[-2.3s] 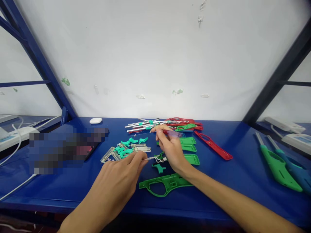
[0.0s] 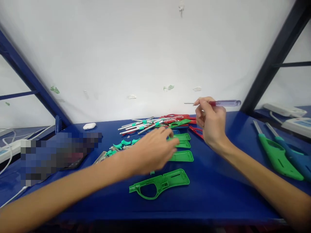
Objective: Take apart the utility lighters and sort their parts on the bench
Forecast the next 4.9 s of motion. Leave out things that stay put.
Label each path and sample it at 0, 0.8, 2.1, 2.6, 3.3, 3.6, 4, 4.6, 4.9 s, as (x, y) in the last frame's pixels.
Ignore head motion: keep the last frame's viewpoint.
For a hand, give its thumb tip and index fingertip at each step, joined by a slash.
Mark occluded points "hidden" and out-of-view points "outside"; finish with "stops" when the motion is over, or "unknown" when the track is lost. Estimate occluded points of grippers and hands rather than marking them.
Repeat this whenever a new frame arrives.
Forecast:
purple-handled screwdriver: (216, 103) (252, 95) hidden (225, 191) (205, 164) (186, 158) (181, 153) (181, 156) (181, 158)
green utility lighter: (276, 155) (276, 155) hidden (145, 185) stops
green casing half: (160, 183) (178, 139) (166, 146) stops
green casing half: (180, 156) (182, 134) hidden hidden hidden hidden hidden hidden hidden
green casing half: (181, 144) (182, 129) hidden hidden hidden hidden hidden hidden hidden
left hand: (175, 151)/(176, 145) (178, 147)/(188, 139) unknown
right hand: (198, 98)/(198, 107) (236, 79)/(224, 86) unknown

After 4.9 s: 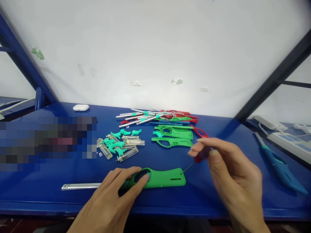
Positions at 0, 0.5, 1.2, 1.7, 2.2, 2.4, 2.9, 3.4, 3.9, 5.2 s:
purple-handled screwdriver: (200, 157) (204, 149) (206, 157) (203, 156) (200, 155) (200, 158) (202, 157) (205, 160) (202, 156) (229, 152)
right hand: (205, 150)/(197, 140) (198, 150)/(194, 149) (206, 154)/(217, 143) (204, 151)/(209, 141) (203, 154)/(206, 145) (202, 153)/(207, 149) (202, 154)/(210, 145) (198, 156)/(217, 156) (202, 153)/(213, 143) (209, 157)/(208, 147)

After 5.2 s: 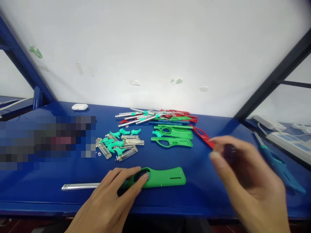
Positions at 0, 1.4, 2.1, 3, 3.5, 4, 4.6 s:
purple-handled screwdriver: (227, 152) (149, 144) (190, 184) hidden hidden hidden (203, 203)
green utility lighter: (148, 178) (149, 182) (146, 182) (139, 196) (138, 196) (144, 187) (150, 185)
left hand: (124, 188)/(147, 176) (119, 197)/(148, 180) (124, 189)/(137, 175) (111, 195)/(123, 198) (114, 191)/(127, 187) (117, 189)/(130, 182) (122, 198)/(141, 182)
right hand: (208, 157)/(207, 146) (141, 142)/(148, 151) (169, 180)/(167, 174) unknown

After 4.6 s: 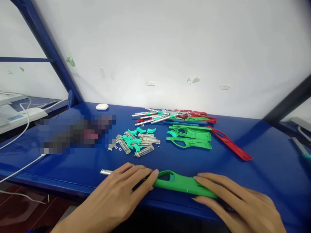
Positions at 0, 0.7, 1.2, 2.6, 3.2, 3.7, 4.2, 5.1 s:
purple-handled screwdriver: (228, 207) (222, 208) (223, 206) (223, 200) stops
left hand: (145, 188)/(160, 177) (151, 193)/(161, 179) (149, 188)/(159, 180) (141, 167)/(159, 167) (151, 170)/(163, 162) (138, 172)/(165, 171) unknown
right hand: (207, 199)/(197, 182) (198, 195)/(189, 179) (198, 196)/(189, 179) (196, 185)/(191, 174) (196, 184)/(194, 170) (194, 185)/(193, 173) (194, 185)/(192, 177) (195, 185)/(192, 177)

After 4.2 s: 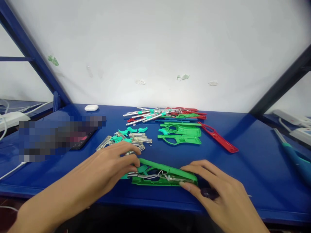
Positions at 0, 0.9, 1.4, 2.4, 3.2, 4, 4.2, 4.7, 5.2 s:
purple-handled screwdriver: (209, 193) (209, 193) (209, 192) (205, 191) (233, 179) (211, 198) (212, 196) (196, 164) (174, 143)
metal nozzle tube with wires: hidden hidden hidden (92, 172) (91, 185) (128, 173) stops
clear fuel tank: (179, 179) (179, 179) (179, 179) (174, 182) (202, 157) (177, 173) (177, 175) (173, 154) (154, 140)
right hand: (183, 181)/(182, 173) (184, 181)/(182, 173) (186, 178)/(181, 172) (174, 189)/(182, 183) (212, 160)/(208, 159) (190, 174)/(184, 170) (189, 176)/(184, 171) (177, 152)/(174, 150) (161, 142)/(160, 142)

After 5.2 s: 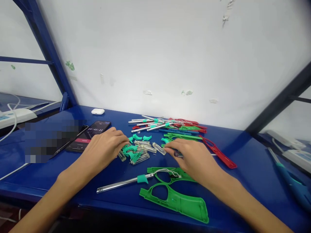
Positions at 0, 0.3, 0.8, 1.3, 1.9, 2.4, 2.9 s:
purple-handled screwdriver: (179, 154) (212, 190) (205, 192) (208, 191) (207, 188) (218, 162) (212, 186)
green casing half: (173, 175) (173, 175) (173, 175) (176, 179) (179, 179) (196, 153) (184, 171)
green casing half: (175, 201) (175, 201) (172, 194) (176, 190) stops
metal nozzle tube with wires: (134, 181) (134, 181) (146, 173) (152, 171) (153, 173) (159, 126) (161, 124)
left hand: (128, 141)/(128, 144) (142, 163)/(142, 162) (146, 177)/(150, 175) (147, 173)/(148, 178) (149, 175)/(149, 179) (160, 139)/(162, 140) (167, 124)/(170, 118)
right hand: (167, 152)/(165, 152) (190, 183)/(184, 174) (182, 191)/(178, 174) (186, 185)/(180, 181) (189, 183)/(185, 180) (199, 151)/(204, 154) (196, 182)/(195, 180)

